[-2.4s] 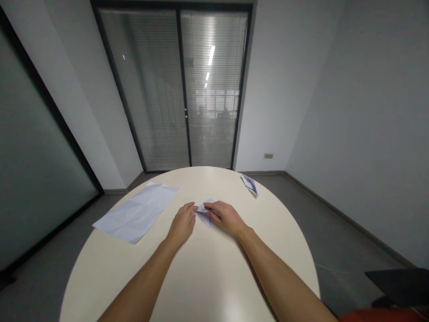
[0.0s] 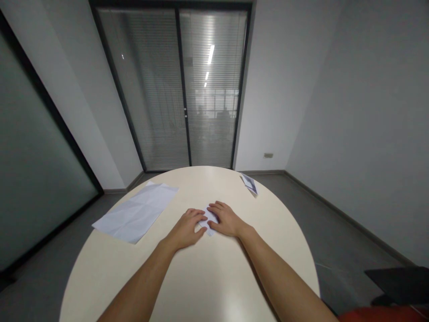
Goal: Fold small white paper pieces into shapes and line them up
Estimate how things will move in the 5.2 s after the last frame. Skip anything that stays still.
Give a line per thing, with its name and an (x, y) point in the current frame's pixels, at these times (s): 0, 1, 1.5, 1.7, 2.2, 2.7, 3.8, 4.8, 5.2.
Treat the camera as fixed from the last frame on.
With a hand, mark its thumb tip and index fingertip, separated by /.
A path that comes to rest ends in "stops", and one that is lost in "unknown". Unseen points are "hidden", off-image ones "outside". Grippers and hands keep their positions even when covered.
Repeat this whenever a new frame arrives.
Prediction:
left hand: (204, 228)/(209, 220) (203, 226)/(207, 217) (200, 221)/(203, 214) (200, 221)/(203, 214) (200, 221)/(202, 213) (200, 221)/(202, 213) (201, 224)/(203, 216) (199, 217)/(203, 218) (198, 216)/(199, 220)
right hand: (208, 224)/(206, 209) (209, 223)/(205, 210) (210, 220)/(208, 210) (209, 220)/(208, 212) (210, 222)/(207, 218) (206, 233)/(203, 221) (206, 233)/(205, 219) (209, 218)/(208, 219) (210, 214)/(207, 216)

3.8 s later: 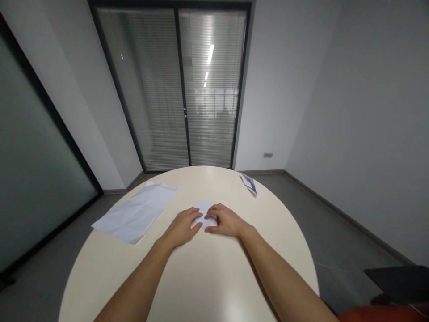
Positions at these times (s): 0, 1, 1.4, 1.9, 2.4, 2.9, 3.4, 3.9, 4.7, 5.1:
left hand: (200, 224)/(203, 215) (199, 217)/(202, 218) (197, 216)/(199, 220) (196, 215)/(198, 215) (195, 215)/(198, 212) (194, 215)/(198, 210) (193, 216)/(198, 211) (193, 217)/(197, 212) (194, 220)/(203, 216) (197, 219)/(203, 215)
right hand: (206, 232)/(205, 219) (208, 218)/(208, 219) (209, 214)/(207, 216) (212, 211)/(207, 208) (213, 210)/(209, 205) (215, 209)/(210, 205) (216, 212)/(210, 207) (215, 213)/(210, 211) (213, 215)/(212, 211) (216, 212)/(216, 210)

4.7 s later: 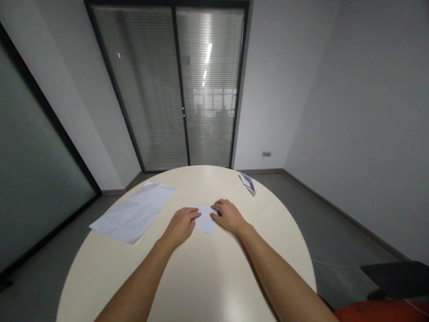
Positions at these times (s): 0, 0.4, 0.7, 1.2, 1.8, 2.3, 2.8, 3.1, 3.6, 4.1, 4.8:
folded white paper piece: (206, 219) (206, 218) (205, 220) (204, 222) (205, 227) (205, 221) (201, 209) (202, 204) (204, 211) stops
left hand: (193, 219)/(202, 215) (197, 218)/(202, 214) (197, 217)/(202, 215) (199, 220)/(199, 218) (198, 217)/(200, 204) (195, 213)/(196, 213) (189, 204)/(189, 205) (191, 207)/(191, 205) (192, 220)/(198, 214) (197, 220)/(202, 216) (197, 223)/(201, 224)
right hand: (212, 214)/(211, 210) (215, 211)/(215, 209) (215, 208)/(213, 209) (214, 208)/(218, 211) (209, 208)/(209, 207) (208, 210)/(207, 203) (209, 212)/(209, 196) (215, 204)/(210, 198) (219, 215)/(209, 215) (216, 220)/(207, 218) (218, 220)/(210, 217)

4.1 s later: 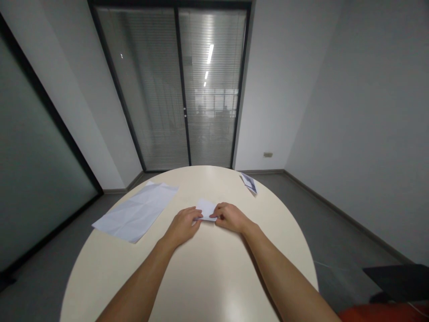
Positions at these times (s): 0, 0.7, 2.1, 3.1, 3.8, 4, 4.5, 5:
left hand: (199, 220)/(204, 217) (199, 223)/(203, 224) (196, 217)/(202, 205) (203, 222)/(207, 213) stops
right hand: (218, 220)/(209, 218) (220, 220)/(212, 218) (217, 213)/(211, 206) (212, 219)/(208, 217) (211, 224)/(207, 216) (211, 224)/(208, 217) (215, 223)/(212, 218) (210, 225)/(208, 219)

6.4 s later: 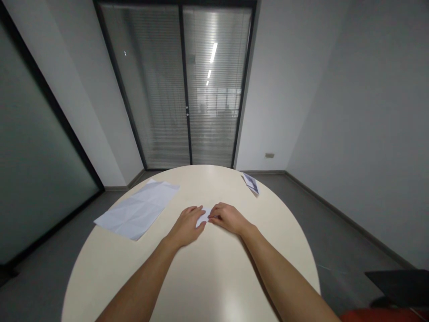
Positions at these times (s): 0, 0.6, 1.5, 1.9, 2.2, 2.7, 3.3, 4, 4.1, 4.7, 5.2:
left hand: (204, 222)/(207, 212) (205, 223)/(207, 213) (202, 215)/(202, 208) (201, 213)/(200, 201) (199, 214)/(204, 206) (202, 221)/(210, 216) (207, 225)/(210, 217) (206, 224)/(207, 226) (205, 222)/(207, 223) (207, 226)/(206, 219) (207, 231)/(206, 219)
right hand: (209, 220)/(207, 219) (212, 223)/(208, 216) (210, 216)/(209, 213) (213, 208)/(207, 206) (216, 209)/(207, 206) (217, 212)/(209, 211) (211, 222)/(207, 213) (211, 222)/(207, 216) (211, 221)/(207, 212) (211, 220)/(207, 214) (211, 234)/(207, 214)

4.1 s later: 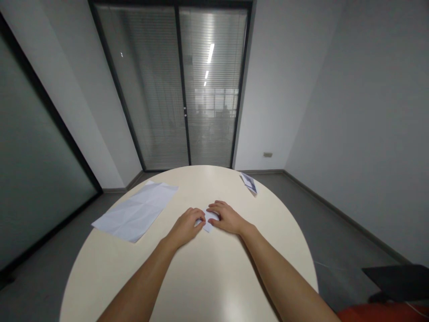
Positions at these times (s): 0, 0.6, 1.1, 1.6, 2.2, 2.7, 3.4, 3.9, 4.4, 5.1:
folded white paper piece: (207, 221) (206, 220) (206, 222) (206, 222) (206, 219) (206, 220) (206, 220) (206, 219) (204, 209) (205, 210)
left hand: (204, 222)/(206, 223) (206, 226)/(204, 219) (206, 232)/(205, 219) (204, 224)/(205, 221) (203, 221)/(202, 214) (200, 220)/(198, 217) (201, 219)/(200, 217) (199, 219)/(200, 212) (200, 208)/(201, 209) (200, 208)/(202, 208)
right hand: (210, 221)/(205, 212) (210, 220)/(206, 214) (210, 234)/(206, 214) (209, 222)/(207, 211) (208, 222)/(207, 210) (209, 225)/(211, 212) (208, 222)/(212, 213) (209, 221)/(211, 212) (208, 205)/(206, 204) (207, 205)/(205, 206)

